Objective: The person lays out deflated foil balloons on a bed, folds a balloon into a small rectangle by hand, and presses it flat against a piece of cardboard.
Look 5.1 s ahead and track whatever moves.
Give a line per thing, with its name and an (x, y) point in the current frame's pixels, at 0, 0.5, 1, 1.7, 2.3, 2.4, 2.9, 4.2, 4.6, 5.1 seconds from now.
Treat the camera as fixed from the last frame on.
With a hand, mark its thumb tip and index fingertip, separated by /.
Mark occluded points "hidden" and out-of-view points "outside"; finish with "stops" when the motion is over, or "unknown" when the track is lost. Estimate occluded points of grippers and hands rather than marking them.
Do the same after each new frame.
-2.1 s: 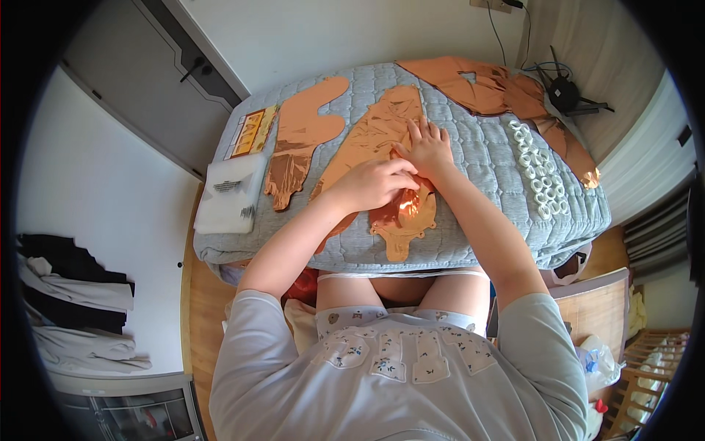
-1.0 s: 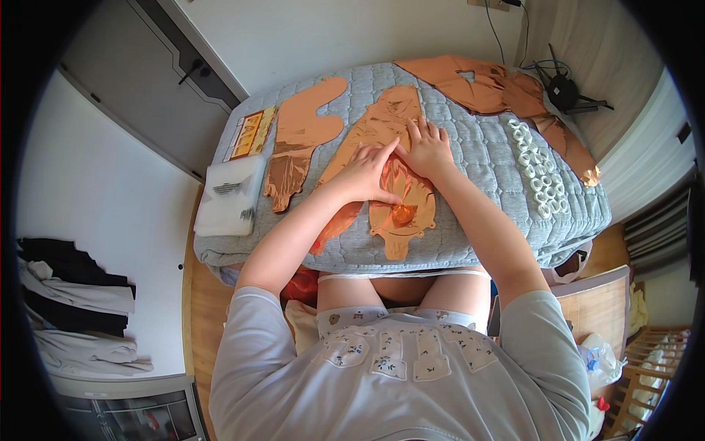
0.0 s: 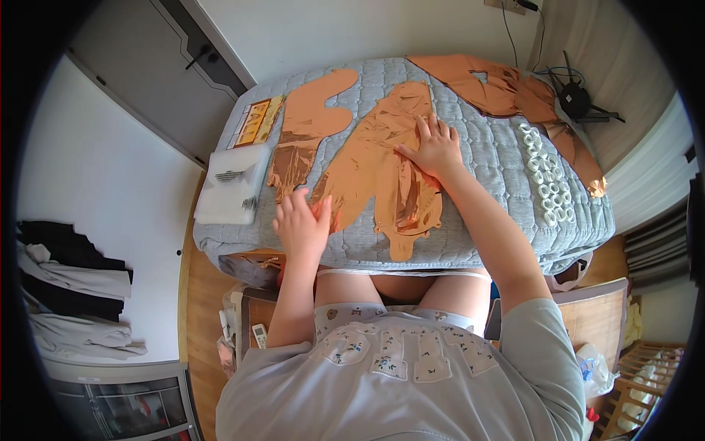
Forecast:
copper foil letter A balloon: (382, 163) (395, 165) (409, 167) (413, 168) (415, 171) (416, 172) (409, 169) (407, 162) (408, 162) (414, 168)
left hand: (327, 200)/(304, 192) (348, 174)/(345, 175) (408, 151)/(400, 141) (399, 169)/(394, 131) (406, 167)/(408, 136) (407, 171)/(409, 139) (406, 172)/(412, 138) (386, 129)/(374, 113) (406, 166)/(412, 139) (414, 187)/(414, 138)
right hand: (396, 147)/(421, 116) (397, 148)/(422, 116) (421, 138)/(419, 117) (417, 137)/(423, 125) (424, 144)/(426, 127) (425, 145)/(427, 126) (396, 202)/(381, 184) (389, 222)/(378, 192) (391, 225)/(379, 191) (456, 204)/(458, 189)

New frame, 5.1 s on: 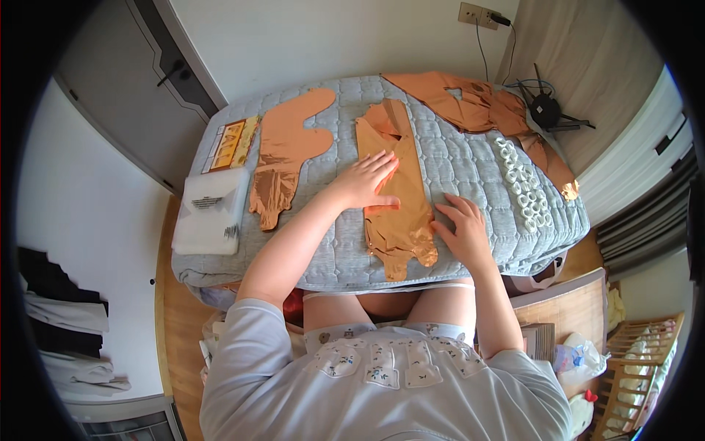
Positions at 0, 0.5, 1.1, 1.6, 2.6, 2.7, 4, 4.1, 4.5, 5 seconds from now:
right hand: (440, 220)/(441, 205) (432, 217)/(431, 198) (410, 231)/(423, 198) (398, 256)/(396, 223) (408, 226)/(402, 213) (409, 227)/(404, 215) (407, 247)/(396, 171) (407, 249)/(398, 173) (409, 253)/(402, 175) (432, 215)/(416, 205)

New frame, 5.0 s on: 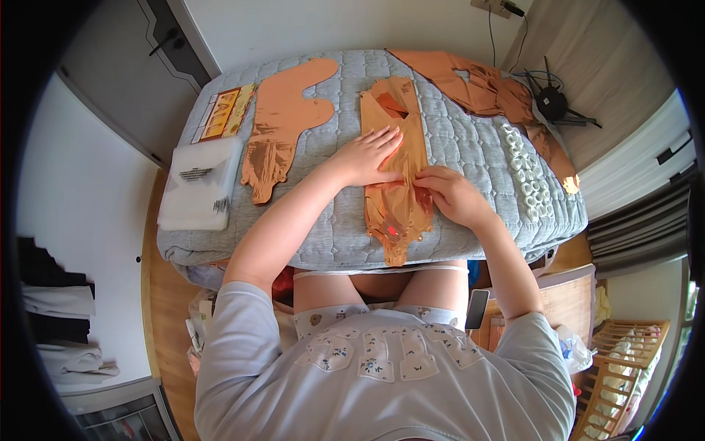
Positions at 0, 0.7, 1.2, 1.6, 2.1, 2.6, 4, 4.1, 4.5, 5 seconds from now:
copper foil letter A balloon: (394, 166) (390, 190) (391, 191) (391, 193) (390, 194) (390, 160) (391, 197) (391, 197) (391, 196) (393, 164)
left hand: (399, 180)/(399, 132) (393, 201)/(391, 152) (356, 266)/(393, 219) (366, 239)/(391, 220) (364, 236)/(389, 221) (374, 201)/(373, 208) (364, 230)/(390, 214) (364, 230)/(390, 214) (370, 229)/(387, 216) (376, 226)/(376, 215)
right hand: (435, 195)/(419, 183) (421, 237)/(401, 214) (422, 235)/(402, 216) (427, 237)/(409, 213) (419, 236)/(402, 216) (411, 205)/(411, 202) (427, 238)/(419, 226) (426, 238)/(420, 227) (418, 239)/(406, 220) (408, 222)/(403, 207)

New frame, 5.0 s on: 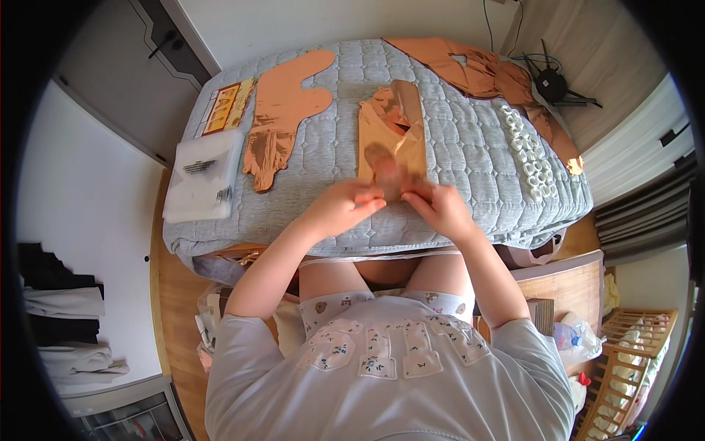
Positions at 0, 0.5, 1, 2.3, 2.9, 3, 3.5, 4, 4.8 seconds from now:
left hand: (378, 209)/(378, 199) (375, 185)/(363, 155) (367, 186)/(359, 160) (396, 238)/(401, 193) (396, 242)/(408, 195) (396, 242)/(408, 195) (391, 233)/(387, 194) (371, 224)/(369, 201) (364, 206)/(366, 173)
right hand: (410, 205)/(404, 190) (407, 176)/(407, 165) (404, 176)/(406, 166) (426, 200)/(435, 181) (425, 217)/(422, 198) (420, 223)/(418, 200) (423, 212)/(421, 197) (426, 216)/(422, 198) (428, 196)/(430, 189)

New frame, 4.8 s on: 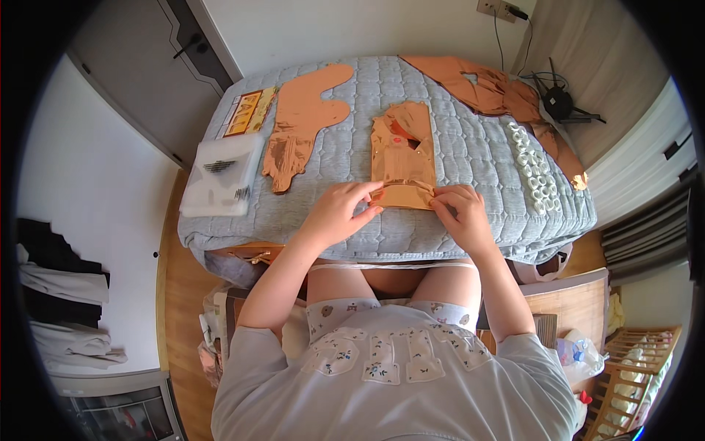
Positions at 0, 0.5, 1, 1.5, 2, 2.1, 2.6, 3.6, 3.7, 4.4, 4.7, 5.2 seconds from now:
copper foil letter A balloon: (403, 157) (404, 157) (405, 170) (402, 184) (402, 184) (402, 184) (402, 183) (398, 156) stops
left hand: (375, 213)/(379, 182) (381, 223)/(388, 163) (378, 240)/(384, 176) (371, 237)/(381, 186) (372, 212)/(384, 189) (372, 212)/(386, 187) (375, 210)/(389, 187) (378, 180)/(360, 138) (379, 179)/(359, 136) (410, 179)/(409, 141) (410, 184)/(408, 141) unknown
right hand: (436, 207)/(438, 200) (421, 227)/(428, 163) (425, 239)/(432, 172) (435, 227)/(427, 188) (431, 212)/(423, 189) (430, 212)/(422, 189) (426, 214)/(417, 189) (414, 162)/(430, 145) (414, 163)/(431, 145) (429, 170)/(440, 150) (430, 180)/(441, 158) (432, 180)/(439, 163)

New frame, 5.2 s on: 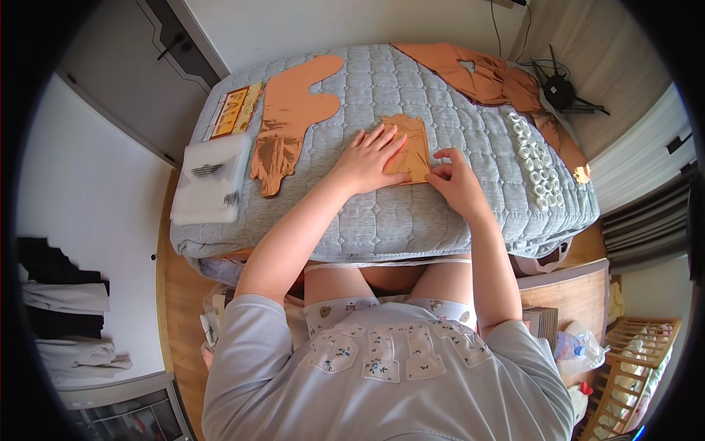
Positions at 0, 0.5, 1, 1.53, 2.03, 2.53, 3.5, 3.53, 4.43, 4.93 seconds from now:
right hand: (429, 176)/(437, 157) (423, 207)/(426, 176) (438, 185)/(437, 158) (421, 189)/(414, 135) (419, 191)/(414, 133) (423, 194)/(413, 131) (448, 187)/(434, 178) (448, 187)/(434, 178) (447, 186)/(434, 179) (438, 186)/(432, 178)

